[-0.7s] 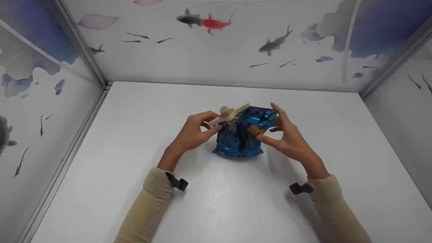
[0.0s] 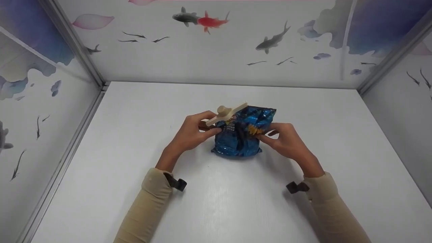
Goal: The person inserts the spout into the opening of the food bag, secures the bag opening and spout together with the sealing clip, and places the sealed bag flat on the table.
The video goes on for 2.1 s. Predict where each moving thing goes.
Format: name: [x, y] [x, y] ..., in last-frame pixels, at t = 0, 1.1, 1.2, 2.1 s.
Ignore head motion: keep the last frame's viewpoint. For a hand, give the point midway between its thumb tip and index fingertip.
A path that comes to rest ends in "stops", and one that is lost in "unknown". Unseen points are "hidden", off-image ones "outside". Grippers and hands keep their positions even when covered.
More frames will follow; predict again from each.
blue snack bag with beige spout clip: [239, 133] [236, 139] stops
right hand: [261, 135] [255, 141] stops

